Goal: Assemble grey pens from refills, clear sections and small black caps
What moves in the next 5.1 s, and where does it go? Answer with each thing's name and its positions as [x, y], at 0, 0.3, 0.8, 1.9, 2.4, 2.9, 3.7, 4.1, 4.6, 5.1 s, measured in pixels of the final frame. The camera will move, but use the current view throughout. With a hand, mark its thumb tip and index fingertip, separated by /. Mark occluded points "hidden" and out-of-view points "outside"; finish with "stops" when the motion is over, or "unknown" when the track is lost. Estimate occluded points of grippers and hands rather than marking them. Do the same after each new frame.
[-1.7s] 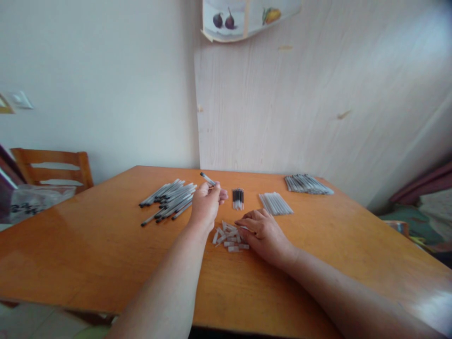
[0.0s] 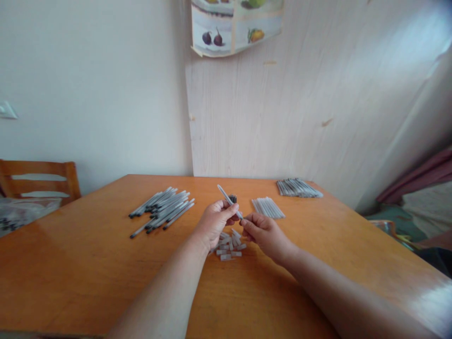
translucent grey pen barrel: [230, 202] [229, 202] [229, 203] [228, 204] [223, 205] [218, 203] [219, 203] [219, 203] [220, 204] [224, 204]
small black tip cap: [242, 221] [241, 221] [243, 219] [244, 219] [245, 219] [258, 219] [244, 224] stops
left hand: [240, 206]/[237, 210] [240, 206]/[236, 210] [240, 206]/[236, 210] [238, 207]/[235, 209] [232, 204]/[232, 208] [227, 202]/[227, 205] [229, 203]/[228, 207] [228, 203]/[227, 206] [229, 203]/[228, 207] [235, 205]/[234, 208]
right hand: [241, 220]/[243, 229] [243, 218]/[242, 227] [241, 220]/[244, 227] [243, 220]/[244, 226] [245, 222]/[247, 224] [260, 222]/[261, 225] [258, 222]/[257, 226] [253, 222]/[245, 211] [255, 219]/[247, 212] [244, 219]/[242, 222]

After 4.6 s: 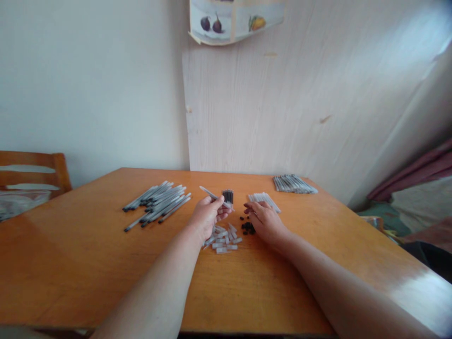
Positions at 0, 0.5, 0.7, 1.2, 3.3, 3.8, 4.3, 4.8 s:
translucent grey pen barrel: [216, 198] [219, 198] [217, 198] [194, 195] [198, 196] stops
black ink refill: hidden hidden [233, 210] [238, 206] [242, 199] [237, 200] [233, 200] [233, 200]
left hand: [225, 198]/[224, 201] [232, 199]/[230, 203] [231, 197]/[229, 201] [208, 193]/[207, 197] [213, 195]/[212, 199] [213, 195]/[212, 199] [213, 195]/[212, 199] [216, 195]/[216, 201]
right hand: [251, 213]/[244, 207] [241, 213]/[239, 216] [241, 214]/[242, 220] [252, 213]/[255, 217] [239, 199]/[241, 194] unknown

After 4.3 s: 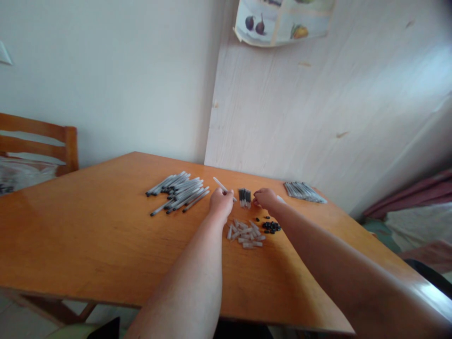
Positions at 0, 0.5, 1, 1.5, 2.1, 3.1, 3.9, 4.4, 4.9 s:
translucent grey pen barrel: [225, 188] [230, 188] [259, 187] [290, 199] [295, 203] [306, 204] stops
left hand: [233, 191]/[231, 195] [238, 191]/[237, 197] [240, 189]/[237, 197] [238, 191]/[234, 196] [237, 191]/[232, 196] [235, 189]/[228, 195] [231, 185]/[225, 197] [237, 190]/[234, 195] [262, 192]/[261, 193]
right hand: [250, 200]/[251, 196] [243, 198]/[241, 202] [262, 199]/[262, 202] [289, 207]/[287, 207] [287, 210]/[285, 208] [309, 194]/[299, 199] [306, 189]/[303, 203] [297, 191]/[286, 197] [294, 188]/[271, 194]

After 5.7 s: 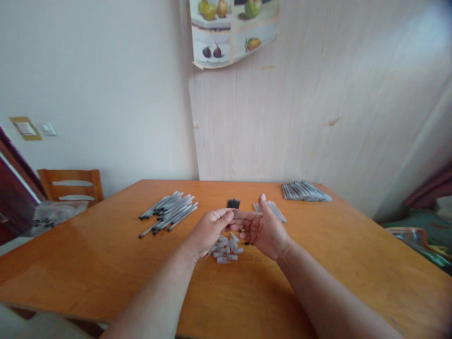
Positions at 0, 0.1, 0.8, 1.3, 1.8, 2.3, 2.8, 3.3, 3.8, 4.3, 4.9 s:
left hand: [236, 213]/[244, 214] [232, 211]/[242, 214] [208, 196]/[239, 207] [208, 197]/[240, 208] [224, 205]/[247, 213] [220, 201]/[233, 207] [213, 200]/[214, 204] [213, 204]/[212, 209] [214, 207]/[212, 212] stops
right hand: [261, 198]/[233, 214] [262, 197]/[235, 212] [248, 207]/[246, 214] [254, 201]/[258, 219] [245, 208]/[243, 220] [254, 203]/[253, 216] [279, 192]/[279, 207] [290, 196]/[286, 204] [289, 198]/[286, 203] [274, 210]/[276, 215] [273, 218]/[277, 219]

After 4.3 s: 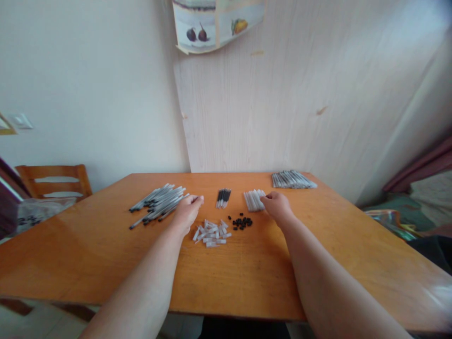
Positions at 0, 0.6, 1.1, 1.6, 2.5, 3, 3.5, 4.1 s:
right hand: [262, 198]/[264, 203] [261, 205]/[266, 206] [262, 206]/[265, 208] [264, 204]/[267, 206] [267, 211]/[269, 209] [265, 211]/[267, 209] [265, 211]/[267, 208] [267, 205]/[270, 205]

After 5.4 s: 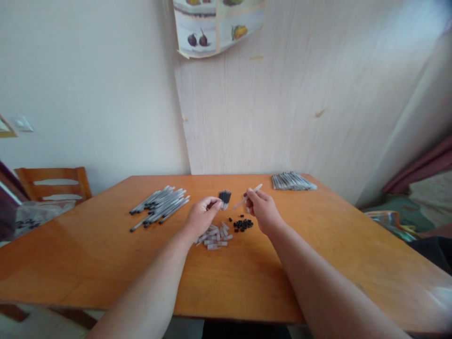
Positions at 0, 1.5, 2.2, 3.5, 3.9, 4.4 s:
translucent grey pen barrel: [248, 197] [271, 191] [270, 192] [270, 192] [265, 194] [264, 195]
left hand: [222, 204]/[224, 204] [223, 205]/[220, 205] [223, 204]/[218, 205] [220, 198]/[219, 200] stops
right hand: [248, 190]/[246, 199] [271, 187]/[267, 190] [271, 187]/[268, 191] [270, 188]/[268, 191] [266, 191]/[267, 192] [265, 191]/[266, 193]

